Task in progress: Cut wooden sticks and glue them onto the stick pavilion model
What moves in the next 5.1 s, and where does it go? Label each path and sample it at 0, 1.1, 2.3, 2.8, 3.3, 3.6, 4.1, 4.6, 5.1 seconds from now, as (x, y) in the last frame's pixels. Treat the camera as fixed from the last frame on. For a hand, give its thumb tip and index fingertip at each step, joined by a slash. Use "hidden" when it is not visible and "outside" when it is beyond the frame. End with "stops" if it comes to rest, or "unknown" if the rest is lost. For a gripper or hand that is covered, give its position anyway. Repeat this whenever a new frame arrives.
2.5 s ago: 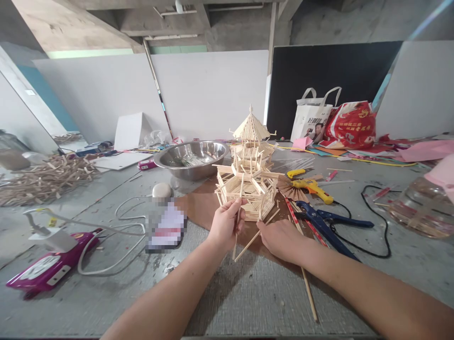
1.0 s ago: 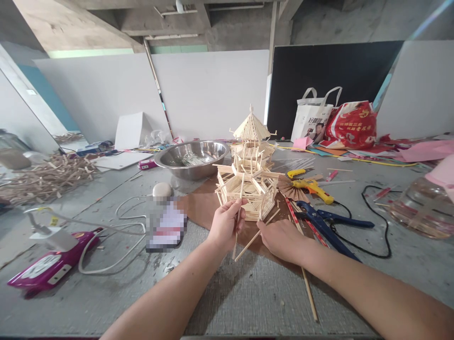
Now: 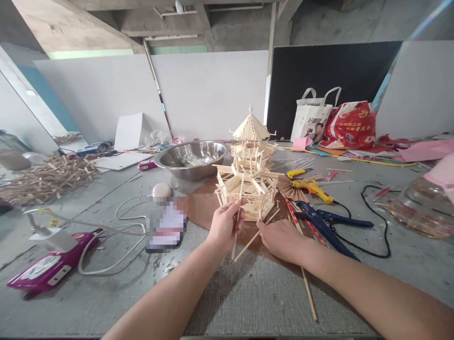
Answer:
wooden stick: (238, 215) (238, 215) (238, 216) (238, 215) (233, 214) (236, 209) (242, 204) stops
blue cutter: (321, 222) (321, 222) (321, 222) (321, 222) (321, 222) (321, 222) (321, 222) (321, 224) (322, 201)
wooden stick: (255, 236) (255, 236) (255, 236) (255, 236) (252, 228) (248, 225) (254, 228) stops
left hand: (243, 200)/(247, 202) (242, 202)/(247, 203) (243, 202)/(247, 204) (242, 202)/(246, 205) (238, 201)/(242, 205) (241, 201)/(245, 207) (244, 204)/(249, 211) stops
right hand: (264, 232)/(262, 230) (264, 232)/(263, 230) (265, 232)/(262, 230) (265, 232)/(262, 229) (259, 231)/(253, 223) (250, 236)/(248, 218) (290, 208)/(294, 209) (327, 233)/(333, 233) (334, 211)/(334, 204)

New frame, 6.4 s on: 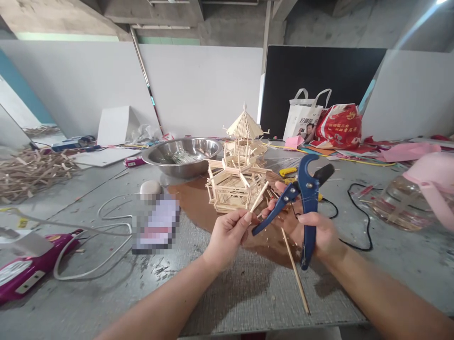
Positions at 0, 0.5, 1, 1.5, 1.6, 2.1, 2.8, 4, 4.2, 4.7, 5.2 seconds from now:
wooden stick: (250, 213) (241, 210) (251, 218) (251, 219) (251, 219) (252, 218) (252, 218) (253, 218) (258, 221) (271, 236) (290, 260)
blue cutter: (304, 192) (274, 210) (264, 220) (263, 222) (263, 222) (264, 223) (264, 223) (321, 186) (318, 189) (299, 197) (280, 204)
left hand: (252, 214)/(256, 225) (243, 212)/(245, 220) (253, 221)/(253, 230) (254, 221)/(251, 229) (254, 221)/(251, 229) (254, 222)/(251, 230) (255, 221)/(250, 229) (256, 221)/(252, 230) (260, 225)/(257, 232) (273, 240)/(267, 248) (289, 264)/(290, 273)
right hand: (297, 215)/(272, 200) (277, 223)/(272, 198) (271, 234)/(263, 208) (267, 236)/(263, 211) (267, 236)/(263, 212) (272, 238)/(264, 213) (274, 238)/(264, 219) (312, 190)/(303, 186) (307, 192)/(299, 190) (290, 200)/(283, 200) (277, 214)/(263, 211)

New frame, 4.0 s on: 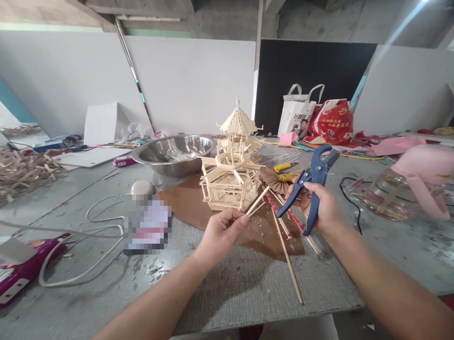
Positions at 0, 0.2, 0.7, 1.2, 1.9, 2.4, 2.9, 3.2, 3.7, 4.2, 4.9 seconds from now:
wooden stick: (248, 214) (252, 218) (265, 232) (283, 255) (292, 287) (242, 210) (236, 218) (239, 208) (244, 211) (248, 214) (248, 214)
blue cutter: (311, 180) (308, 184) (289, 193) (271, 200) (279, 200) (268, 211) (267, 210) (284, 198) (263, 211) (259, 217) (258, 217)
left hand: (250, 217)/(246, 226) (254, 221)/(252, 229) (267, 236)/(262, 244) (283, 259)/(284, 267) (289, 288)/(292, 295) (246, 212)/(244, 221) (241, 209)/(240, 220) (242, 211)/(244, 217) (245, 215)/(244, 222) (247, 220)/(247, 228) (249, 219)/(248, 226)
right hand: (305, 185)/(297, 182) (300, 187)/(293, 186) (284, 196)/(277, 196) (271, 210)/(258, 208) (277, 208)/(265, 205) (272, 232)/(258, 227) (269, 233)/(259, 228) (276, 219)/(269, 213) (270, 225)/(264, 203) (268, 233)/(260, 212) (269, 229)/(260, 214)

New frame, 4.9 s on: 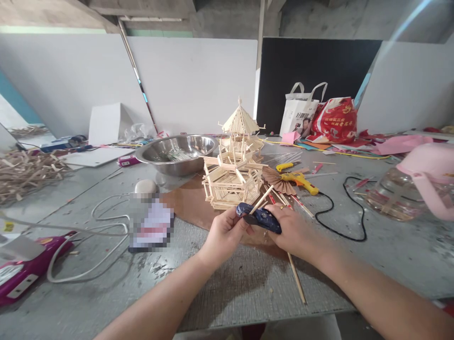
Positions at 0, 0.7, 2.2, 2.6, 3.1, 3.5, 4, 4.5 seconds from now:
wooden stick: (250, 213) (251, 211) (251, 210) (251, 209) (250, 208) (253, 211) (253, 220) (256, 222)
left hand: (251, 218)/(250, 225) (251, 219)/(250, 227) (252, 218)/(254, 225) (252, 216)/(254, 223) (251, 215)/(253, 216) (254, 220)/(257, 227) (256, 223)/(257, 236) (249, 226)/(256, 228)
right hand: (271, 228)/(262, 213) (271, 233)/(264, 220) (264, 219)/(270, 220) (263, 217)/(272, 221) (263, 215)/(270, 217) (264, 222)/(265, 215) (263, 238)/(260, 212) (270, 230)/(258, 205)

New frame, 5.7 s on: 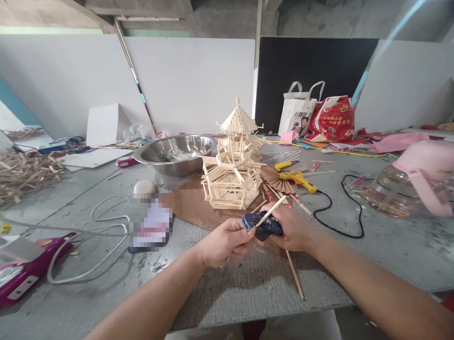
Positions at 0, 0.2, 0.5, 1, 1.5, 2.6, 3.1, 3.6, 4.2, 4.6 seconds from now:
wooden stick: (256, 227) (255, 229) (256, 225) (253, 214) (249, 247) (248, 261) (246, 257) (244, 250) stops
blue cutter: (264, 225) (265, 226) (265, 224) (264, 217) (271, 229) (273, 234) (295, 197) (299, 183) (325, 187) (310, 191)
left hand: (256, 231)/(258, 245) (255, 234)/(257, 247) (254, 231)/(257, 243) (253, 218)/(255, 229) (262, 239)/(260, 243) (262, 242)/(260, 243) (264, 233)/(259, 241) (261, 229)/(255, 238) stops
right hand: (268, 235)/(259, 218) (267, 235)/(261, 221) (268, 234)/(263, 222) (268, 227)/(267, 219) (267, 223)/(281, 240) (264, 221)/(289, 252) (291, 200)/(300, 200) (294, 185)/(304, 181) (319, 185)/(333, 189) (309, 196)/(314, 185)

